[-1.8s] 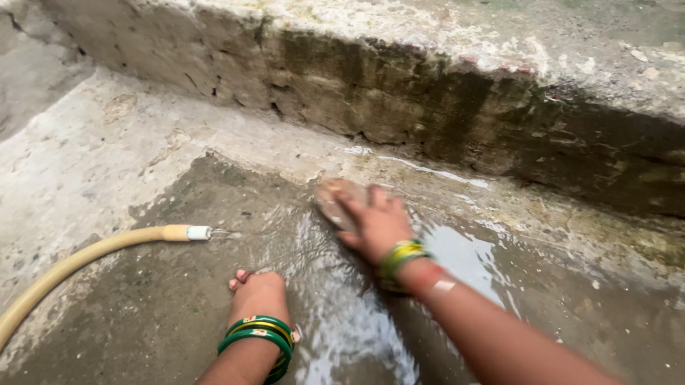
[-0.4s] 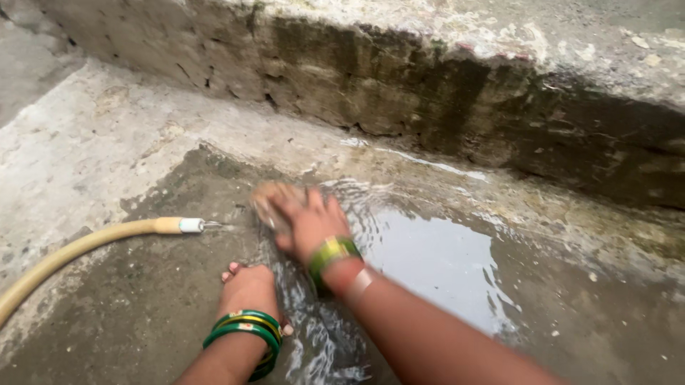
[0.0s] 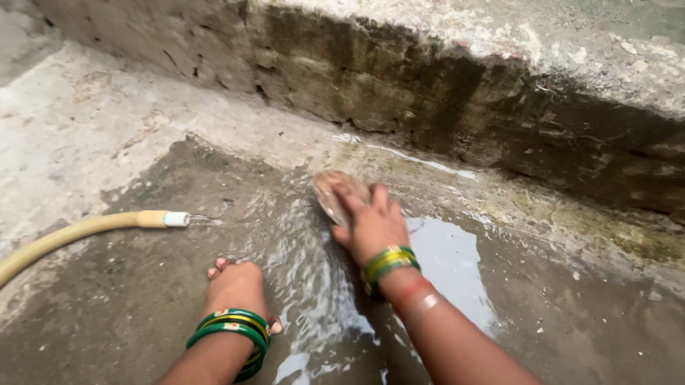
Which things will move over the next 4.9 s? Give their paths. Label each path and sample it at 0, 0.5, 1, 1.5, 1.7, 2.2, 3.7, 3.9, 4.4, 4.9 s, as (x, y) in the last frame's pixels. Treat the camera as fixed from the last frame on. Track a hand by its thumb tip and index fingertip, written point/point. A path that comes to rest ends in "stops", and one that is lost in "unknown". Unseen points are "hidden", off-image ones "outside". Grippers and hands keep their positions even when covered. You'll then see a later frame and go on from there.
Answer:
oval wooden scrub brush: (340, 197) (263, 176) (267, 189) (331, 223) (278, 190) (228, 283) (261, 177) (237, 171) (239, 188) (175, 162)
left hand: (276, 332)/(234, 266) (272, 330)/(246, 274) (273, 336)/(244, 276) (271, 331)/(234, 271) (270, 335)/(238, 277) (211, 317)/(180, 260) (216, 320)/(139, 266) (212, 321)/(140, 268) (208, 320)/(136, 269) (202, 322)/(138, 269)
right hand: (330, 237)/(333, 186) (265, 213)/(257, 166) (262, 225)/(261, 178) (324, 260)/(328, 210) (274, 224)/(273, 177) (257, 336)/(221, 284) (253, 211)/(259, 170) (232, 206)/(234, 160) (246, 224)/(239, 185) (182, 197)/(169, 157)

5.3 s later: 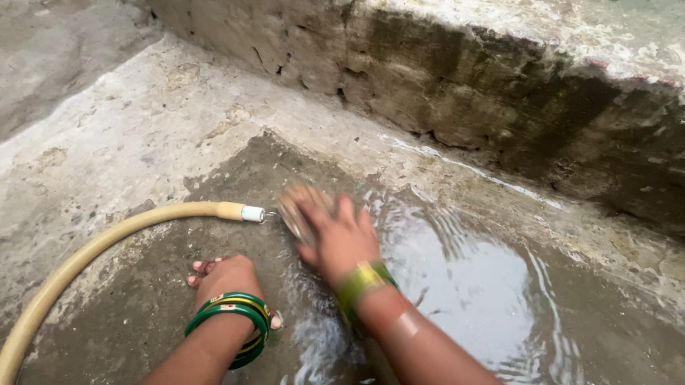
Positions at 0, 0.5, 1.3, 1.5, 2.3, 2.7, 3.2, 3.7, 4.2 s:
oval wooden scrub brush: (306, 212) (329, 178) (348, 197) (340, 194) (319, 196) (311, 234) (399, 227) (388, 282) (391, 319)
left hand: (278, 325)/(217, 259) (282, 327)/(218, 260) (283, 331)/(225, 266) (281, 324)/(228, 264) (279, 332)/(230, 274) (278, 332)/(222, 268) (268, 338)/(230, 285) outside/(181, 376) outside
right hand: (301, 252)/(304, 202) (322, 210)/(330, 171) (340, 228)/(345, 186) (321, 222)/(333, 172) (319, 230)/(309, 189) (307, 276)/(307, 221) (388, 264)/(402, 212) (381, 326)/(387, 266) (374, 379)/(389, 299)

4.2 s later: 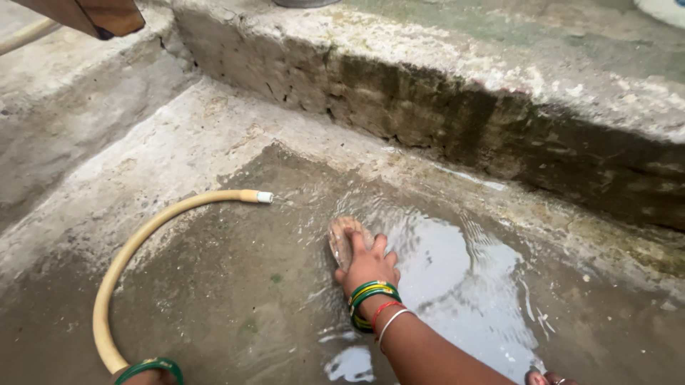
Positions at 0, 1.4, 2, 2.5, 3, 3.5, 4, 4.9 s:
oval wooden scrub brush: (349, 242) (365, 252) (500, 177) (600, 154) (546, 183) (500, 207) (430, 205) (362, 210)
left hand: (164, 349)/(131, 364) (271, 253)/(267, 224) (385, 239)/(377, 199) (484, 214)/(454, 169) (410, 181)/(401, 160) (409, 210)/(397, 194) (353, 227)/(348, 206) (353, 304)/(306, 237)
right hand: (338, 276)/(348, 230) (361, 285)/(372, 236) (500, 226)/(506, 153) (589, 201)/(608, 134) (551, 215)/(557, 178) (498, 240)/(510, 193) (425, 245)/(441, 192) (364, 238)/(359, 205)

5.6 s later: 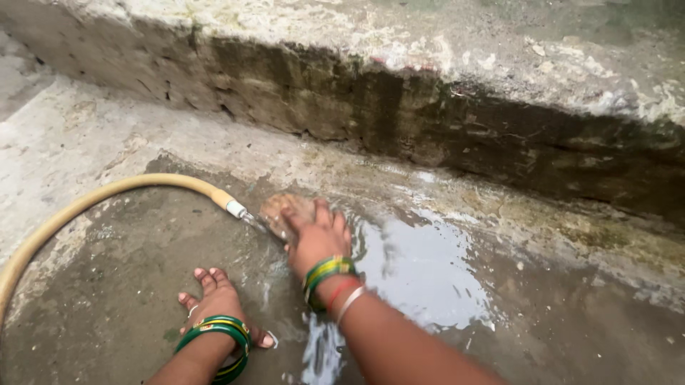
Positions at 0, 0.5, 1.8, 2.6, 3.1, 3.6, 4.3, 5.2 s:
oval wooden scrub brush: (288, 216) (286, 221) (288, 228) (280, 209) (286, 233) (285, 264) (293, 230) (379, 203)
left hand: (271, 342)/(210, 266) (270, 337)/(207, 258) (148, 216)/(136, 185) (288, 309)/(240, 249) (284, 306)/(242, 243) (285, 304)/(244, 243) (284, 301)/(240, 242) (285, 317)/(238, 250)
right hand: (290, 249)/(283, 210) (286, 253)/(281, 215) (292, 261)/(284, 220) (281, 238)/(276, 201) (287, 270)/(280, 230) (297, 298)/(282, 259) (302, 262)/(289, 222) (368, 232)/(376, 192)

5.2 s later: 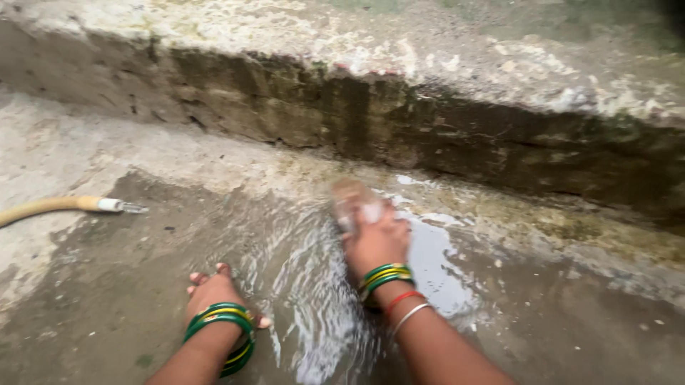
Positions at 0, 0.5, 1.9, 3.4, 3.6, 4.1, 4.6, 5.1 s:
oval wooden scrub brush: (356, 206) (274, 241) (506, 254) (509, 222) (426, 219) (542, 231) (602, 252) (469, 224)
left hand: (267, 328)/(215, 262) (267, 327)/(218, 265) (382, 325)/(330, 268) (419, 309)/(385, 251) (422, 319)/(391, 253) (427, 311)/(386, 255) (429, 314)/(380, 262) (411, 305)/(379, 259)
right hand: (347, 236)/(353, 196) (284, 276)/(281, 241) (477, 271)/(511, 247) (498, 252)/(499, 236) (429, 253)/(433, 228) (525, 252)/(538, 228) (574, 278)/(610, 267) (468, 257)/(473, 228)

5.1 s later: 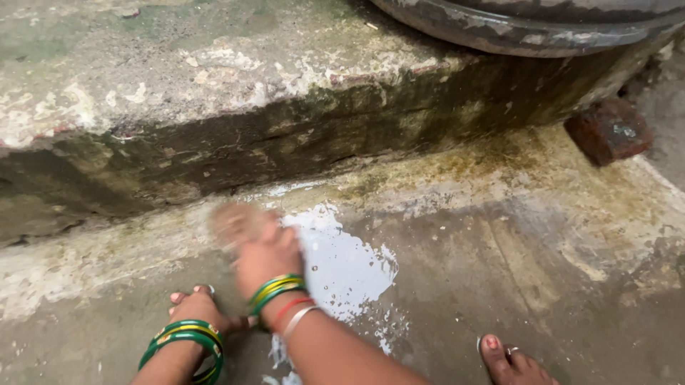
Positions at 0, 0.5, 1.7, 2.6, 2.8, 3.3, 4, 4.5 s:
oval wooden scrub brush: (240, 227) (309, 205) (348, 195) (389, 188) (298, 205) (385, 188) (406, 188) (343, 235)
left hand: (241, 323)/(198, 293) (246, 326)/(188, 293) (230, 317)/(180, 290) (244, 308)/(191, 305) (250, 308)/(200, 304) (250, 307)/(202, 312) (303, 273)/(258, 245) (337, 253)/(317, 215)
right hand: (249, 259)/(249, 228) (309, 222)/(337, 213) (334, 222)/(354, 195) (365, 212)/(394, 179) (287, 233)/(291, 213) (365, 216)/(381, 187) (395, 219)/(402, 185) (345, 275)/(346, 239)

